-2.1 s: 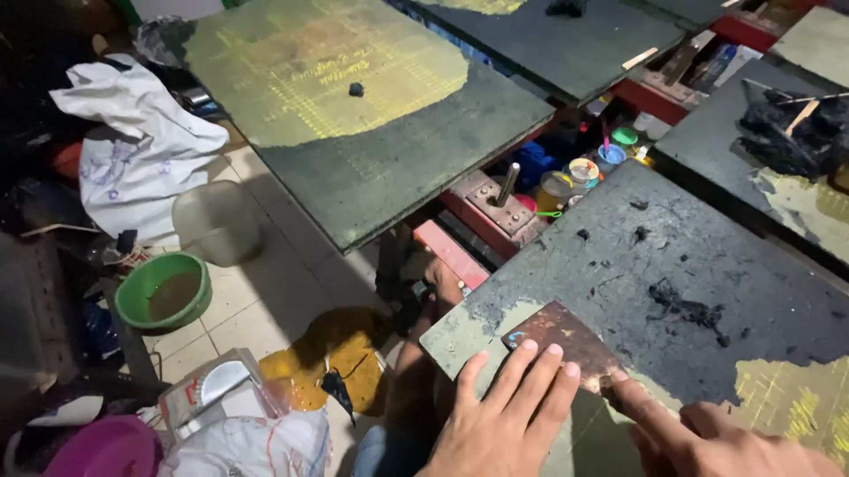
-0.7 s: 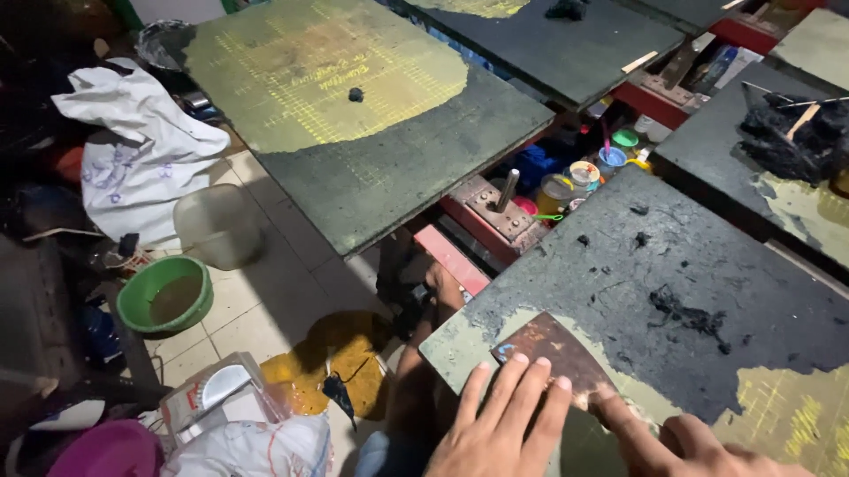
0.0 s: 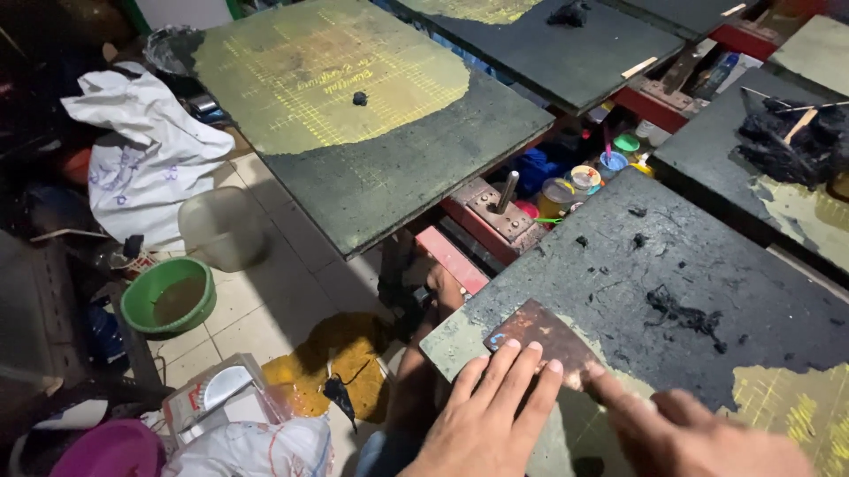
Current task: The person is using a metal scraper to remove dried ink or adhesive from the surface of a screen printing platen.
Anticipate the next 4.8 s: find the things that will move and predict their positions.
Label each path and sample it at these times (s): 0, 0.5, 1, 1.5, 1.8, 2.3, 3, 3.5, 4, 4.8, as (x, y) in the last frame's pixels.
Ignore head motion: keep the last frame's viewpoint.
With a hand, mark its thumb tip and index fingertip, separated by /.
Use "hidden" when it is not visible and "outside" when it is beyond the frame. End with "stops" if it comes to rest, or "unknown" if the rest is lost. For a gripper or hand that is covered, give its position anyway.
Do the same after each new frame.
rusty metal scraper with paint-stained handle: (573, 363) (616, 310) (581, 381) (571, 381) (583, 384) (568, 375) (559, 365) (554, 372) (554, 371) (564, 372)
left hand: (552, 432)/(554, 366) (466, 362)/(473, 321) (518, 417)/(517, 368) (546, 408)/(550, 373) (535, 370)/(546, 366) (536, 390)/(541, 376) (527, 382)/(530, 367) (538, 396)/(535, 376) (540, 402)/(537, 371) (543, 423)/(537, 369)
right hand: (594, 456)/(582, 361) (698, 374)/(693, 321) (635, 475)/(602, 383) (646, 413)/(596, 388) (613, 437)/(621, 398) (588, 422)/(564, 398) (566, 404)/(550, 391) (554, 402)/(545, 396) (557, 398)/(545, 398) (568, 396)/(557, 399)

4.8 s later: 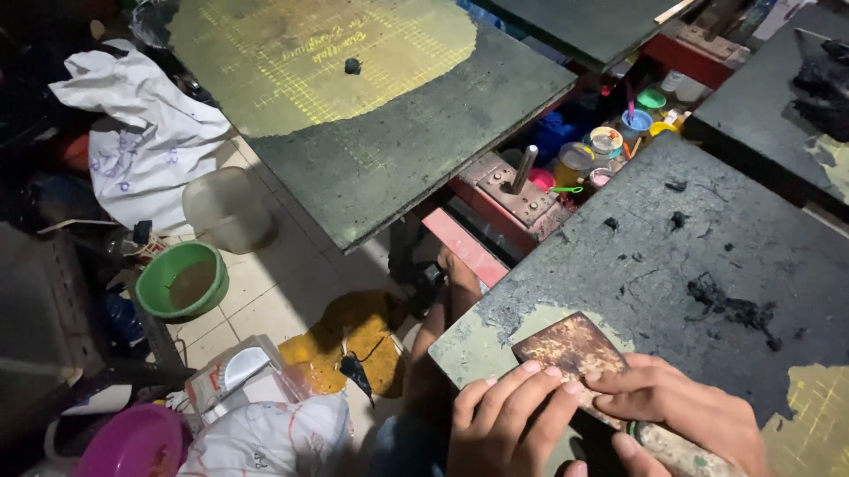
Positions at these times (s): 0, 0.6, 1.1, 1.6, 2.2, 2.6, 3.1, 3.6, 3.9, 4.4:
rusty metal scraper with paint-stained handle: (605, 391) (599, 393) (596, 426) (604, 407) (596, 407) (585, 401) (599, 395) (587, 396) (589, 400) (596, 401)
left hand: (584, 460)/(572, 387) (573, 450)/(568, 383) (466, 380)/(483, 358) (485, 322)/(519, 310) (481, 326)/(528, 308) (476, 328)/(527, 308) (476, 327)/(525, 308) (479, 322)/(525, 302) (478, 328)/(524, 305) (480, 337)/(523, 314)
right hand: (610, 419)/(594, 417) (607, 425)/(589, 424) outside/(580, 442) (614, 443)/(590, 425) (600, 430)/(587, 424) (591, 428)/(580, 423) (602, 433)/(590, 409) (597, 421)/(581, 418) (596, 420)/(583, 417) (605, 425)/(585, 413)

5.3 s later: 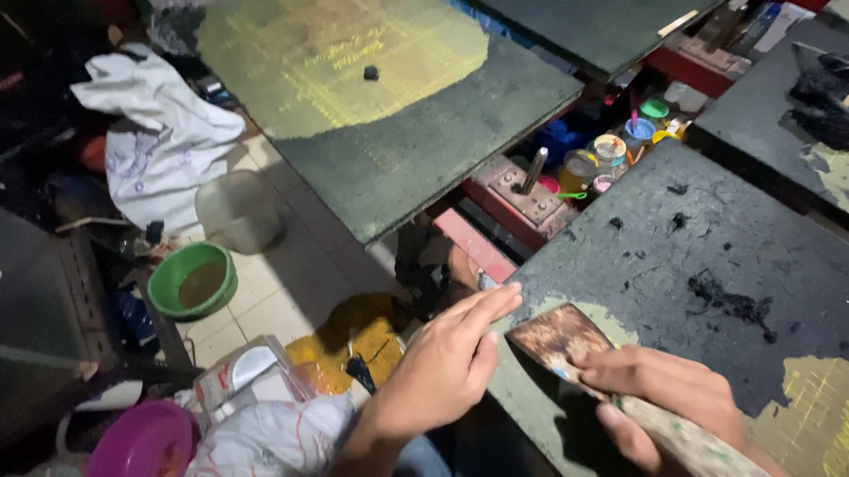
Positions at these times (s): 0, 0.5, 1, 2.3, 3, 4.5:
left hand: (492, 336)/(517, 287) (493, 334)/(517, 289) (492, 333)/(518, 291) (492, 335)/(519, 296) (491, 333)/(517, 296) (545, 322)/(515, 263)
right hand: (609, 403)/(588, 388) (596, 402)/(578, 407) (583, 409)/(575, 406) (598, 407)/(587, 405) (593, 411)/(579, 400) (608, 429)/(591, 401)

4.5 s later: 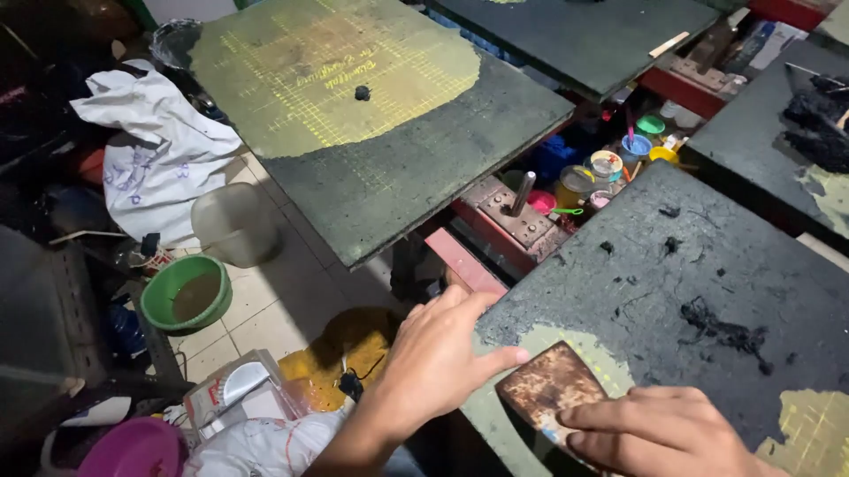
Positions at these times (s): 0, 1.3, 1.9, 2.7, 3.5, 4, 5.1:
rusty metal scraper with paint-stained handle: (573, 413) (569, 425) (559, 406) (562, 417) (690, 362) (586, 417) (592, 382)
left hand: (529, 353)/(501, 288) (488, 370)/(509, 342) (488, 392)/(514, 335) (485, 386)/(504, 326) (503, 383)/(515, 316) (492, 365)/(512, 326) (524, 373)/(505, 325)
right hand: (592, 472)/(576, 439) (573, 462)/(557, 432) (562, 469)/(552, 432) (569, 445)/(557, 437) (709, 393)/(674, 374) (599, 476)/(581, 436) (591, 408)/(586, 406)

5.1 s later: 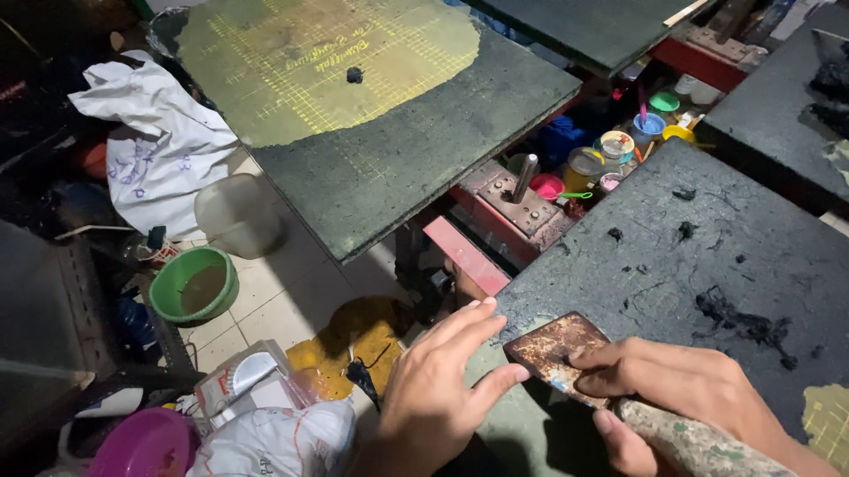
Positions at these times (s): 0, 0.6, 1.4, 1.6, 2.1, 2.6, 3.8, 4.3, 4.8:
rusty metal scraper with paint-stained handle: (594, 382) (618, 377) (568, 407) (571, 410) (584, 428) (581, 412) (621, 259) (466, 274) (471, 288)
left hand: (523, 371)/(503, 319) (525, 379)/(503, 320) (534, 413)/(543, 407) (531, 418)/(544, 406) (556, 447)/(556, 439) (527, 385)/(531, 383) (422, 410)/(436, 388) (458, 342)/(456, 344) (464, 356)/(451, 368)
right hand: (593, 411)/(588, 406) (633, 402)/(604, 382) (567, 462)/(560, 437) (574, 456)/(558, 431) (582, 473)/(569, 446) (634, 469)/(595, 350) (623, 195)/(611, 224) (435, 215)/(445, 243) (437, 245)/(453, 251)

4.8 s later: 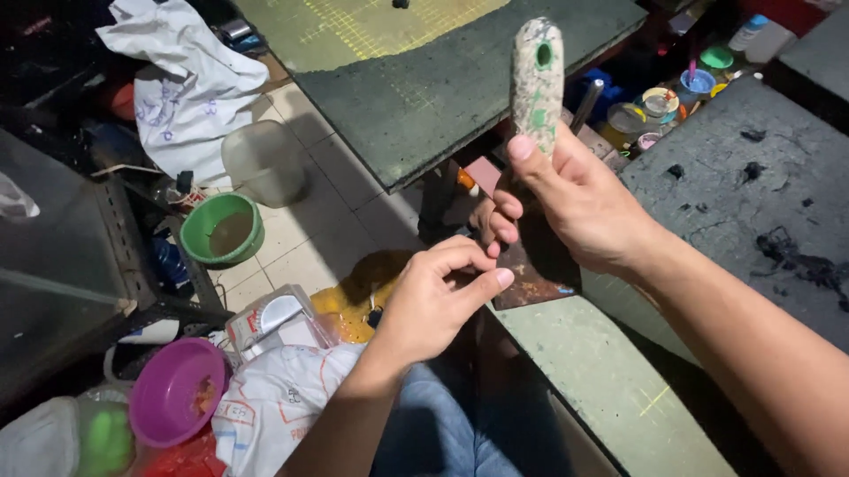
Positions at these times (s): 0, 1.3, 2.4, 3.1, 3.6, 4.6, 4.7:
rusty metal scraper with paint-stained handle: (535, 196) (522, 214) (548, 239) (635, 127) (603, 180) (574, 175) (576, 171)
left hand: (512, 274)/(497, 287) (495, 279)/(476, 293) (499, 308)/(474, 306) (470, 221)/(487, 221) (512, 222)/(523, 224) (525, 238)/(515, 249) (525, 241)/(512, 252)
right hand: (506, 148)/(517, 160) (495, 148)/(503, 162) (534, 170)/(507, 172) outside/(619, 38) (602, 98)/(603, 120) (550, 117)/(569, 118) (538, 130)/(581, 122)

